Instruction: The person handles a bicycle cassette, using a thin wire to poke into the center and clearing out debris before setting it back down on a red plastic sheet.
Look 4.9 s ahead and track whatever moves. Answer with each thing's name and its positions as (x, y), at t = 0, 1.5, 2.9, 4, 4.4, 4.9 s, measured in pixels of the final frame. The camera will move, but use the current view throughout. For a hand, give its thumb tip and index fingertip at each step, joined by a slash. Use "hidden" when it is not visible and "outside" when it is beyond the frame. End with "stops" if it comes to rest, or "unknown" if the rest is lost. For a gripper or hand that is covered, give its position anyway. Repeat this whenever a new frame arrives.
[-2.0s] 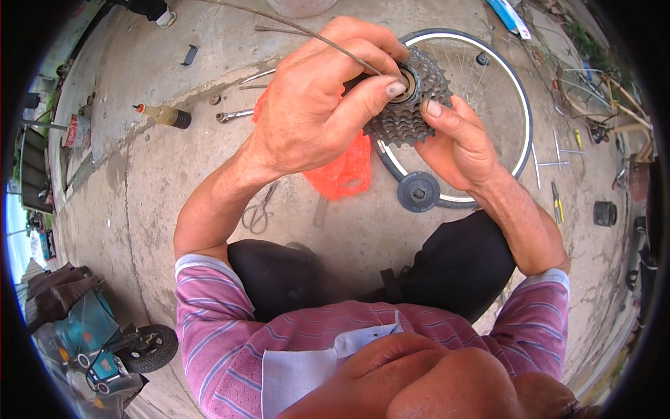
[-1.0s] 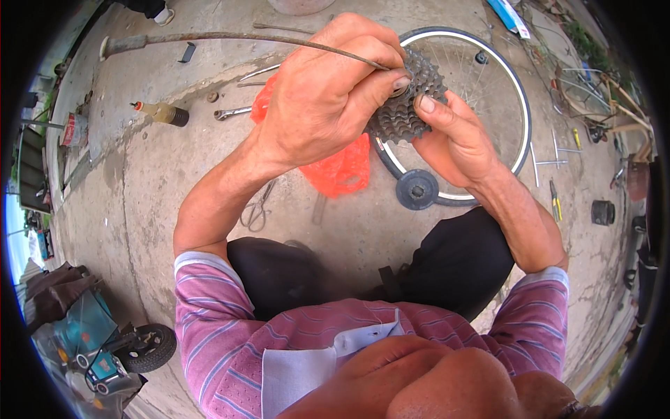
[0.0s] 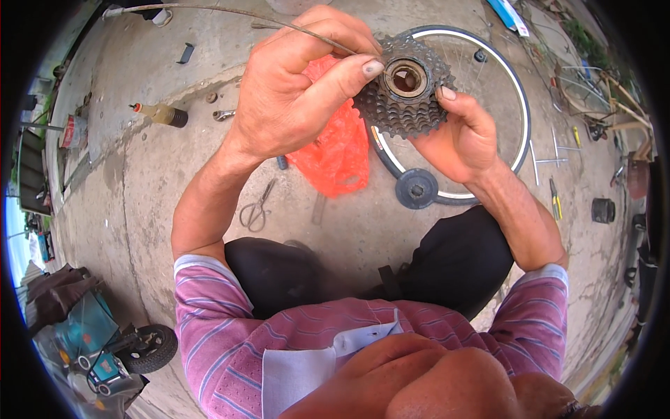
thin metal wire spoke: (251, 15) (270, 44) (259, 23) (293, 19) (297, 19) (301, 22)
left hand: (364, 67)/(369, 61) (391, 82)/(399, 71) (372, 67)/(376, 56) (378, 79)/(381, 70) stops

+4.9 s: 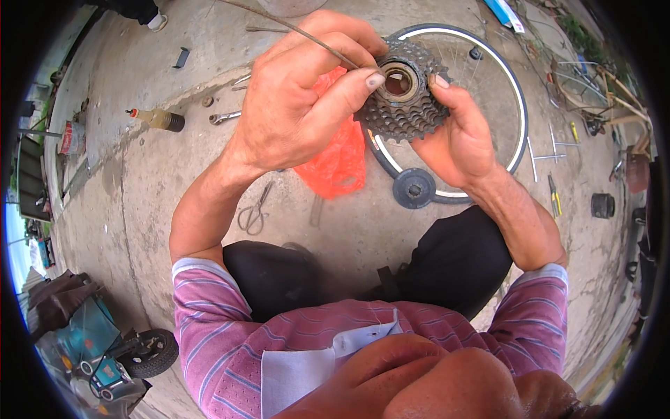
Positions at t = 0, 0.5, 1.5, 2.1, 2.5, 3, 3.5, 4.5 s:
bicycle cassette: (401, 91) (398, 92) hidden (396, 98) (396, 105) (391, 94) (399, 86) (402, 86)
thin metal wire spoke: (288, 24) (271, 20) (290, 20) (257, 27) (300, 24) (247, 29) (263, 76) (263, 73)
left hand: (368, 75)/(371, 66) (368, 73)/(373, 67) (366, 63)/(365, 58) (376, 74)/(384, 66) (386, 81)/(392, 76) (364, 68)/(371, 63) (371, 72)/(378, 61) (365, 81)/(377, 72)

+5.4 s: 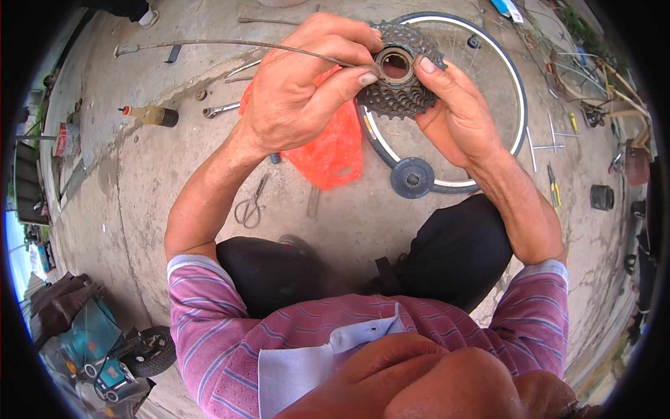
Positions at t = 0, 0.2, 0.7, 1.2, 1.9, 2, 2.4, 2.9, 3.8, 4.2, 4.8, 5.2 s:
bicycle cassette: (398, 71) (397, 72) (393, 82) (391, 92) (389, 92) (389, 92) (389, 90) (386, 84) (388, 87) (387, 88) (388, 95) (376, 96)
thin metal wire spoke: (253, 43) (253, 33) (247, 32) (257, 30) (251, 33) (250, 34) (246, 32) (296, 24) (323, 28) (306, 25) (269, 21) (289, 24)
left hand: (357, 71)/(369, 62) (359, 70)/(368, 62) (366, 64)/(375, 55) (380, 71)/(390, 61) (380, 71)/(390, 60) (379, 70)/(390, 59) (375, 71)/(385, 60) (354, 66)/(359, 55) (367, 73)/(370, 73) (366, 64)/(371, 58) (383, 69)/(387, 64) (367, 64)/(373, 56)
right hand: (427, 57)/(390, 52) (424, 57)/(389, 53) (422, 60)/(381, 60) (415, 66)/(379, 66) unknown

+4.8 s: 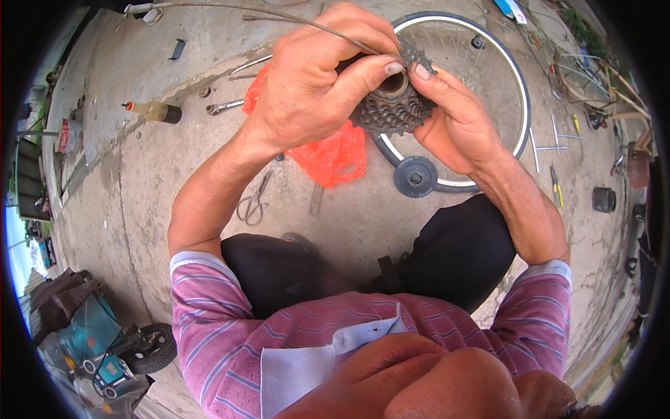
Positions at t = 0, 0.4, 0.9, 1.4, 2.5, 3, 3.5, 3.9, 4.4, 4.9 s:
thin metal wire spoke: (277, 14) (298, 18) (265, 8) (266, 13) (317, 23) (318, 25) (305, 24) (244, 25) (236, 34) (261, 25)
left hand: (390, 64)/(394, 59) (374, 59)/(380, 51) (370, 54)/(375, 46) (374, 61)/(380, 55) (367, 68)/(372, 62) (377, 84)/(378, 74) (375, 82)/(377, 72) (375, 77)/(382, 70) (373, 74)/(384, 62) (384, 82)/(394, 72)
right hand: (421, 64)/(385, 65) (410, 63)/(373, 68) (417, 62)/(379, 61) (409, 88)/(381, 74) (416, 80)/(379, 69) (428, 60)/(379, 63) (431, 57)/(384, 61) (426, 59)/(381, 62) (432, 56)/(385, 59) (426, 57)/(385, 60)

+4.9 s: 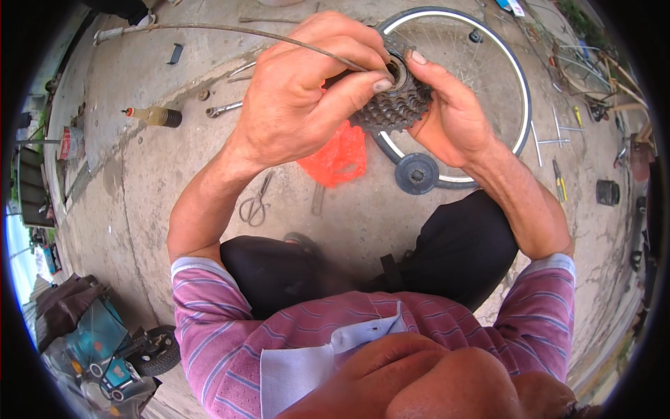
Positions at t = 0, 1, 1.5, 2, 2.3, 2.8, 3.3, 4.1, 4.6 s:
bicycle cassette: (395, 89) (376, 88) (374, 99) (374, 101) (373, 102) (373, 101) (369, 87) (369, 92) (358, 99)
thin metal wire spoke: (246, 30) (228, 18) (257, 18) (296, 25) (243, 22) (330, 25) (301, 29) (342, 33) (330, 37)
left hand: (373, 80)/(383, 70) (354, 58)/(358, 50) (370, 68)/(376, 54) (372, 70)/(377, 57) (370, 71)/(378, 63) (369, 63)/(367, 56) (347, 60)/(348, 50) (357, 69)/(346, 64) (350, 69)/(343, 74)
right hand: (417, 53)/(375, 57) (398, 91)/(367, 66) (388, 97)/(366, 66) (386, 100)/(369, 69) (383, 100)/(365, 72) (378, 100)/(360, 73) (380, 90)/(370, 61) (377, 96)/(370, 65) (376, 102)/(362, 70)

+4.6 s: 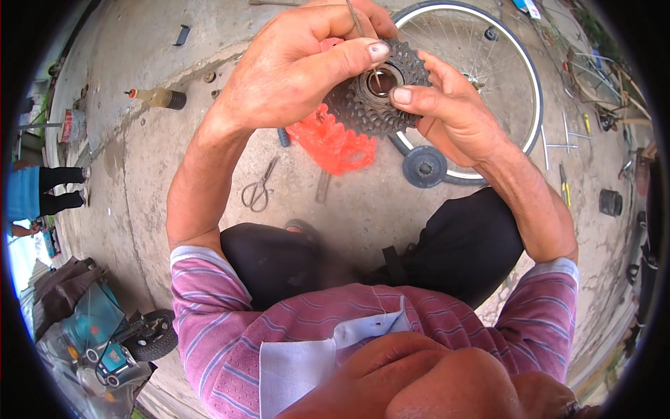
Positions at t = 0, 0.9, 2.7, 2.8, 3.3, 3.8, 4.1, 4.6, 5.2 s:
bicycle cassette: (378, 87) (382, 105) (393, 65) (395, 65) (385, 65) (388, 66) (393, 67) (397, 69) (370, 88)
thin metal wire spoke: (356, 19) (373, 19) (256, 16) (243, 16) (146, 30) (291, 2) (299, 10) (308, 12) hidden
left hand: (375, 55)/(367, 59) (395, 59)/(393, 57) outside outside outside (313, 18)/outside (363, 49)/(371, 32) (372, 54)/(379, 38) (284, 17)/(288, 15)
right hand: (399, 91)/(383, 58) (403, 94)/(376, 68) (442, 36)/(394, 37) (443, 39)/(397, 38) (437, 38)/(391, 39) (436, 38)/(389, 40) (436, 39)/(389, 39) (434, 44)/(389, 43) (395, 61)/(372, 69)

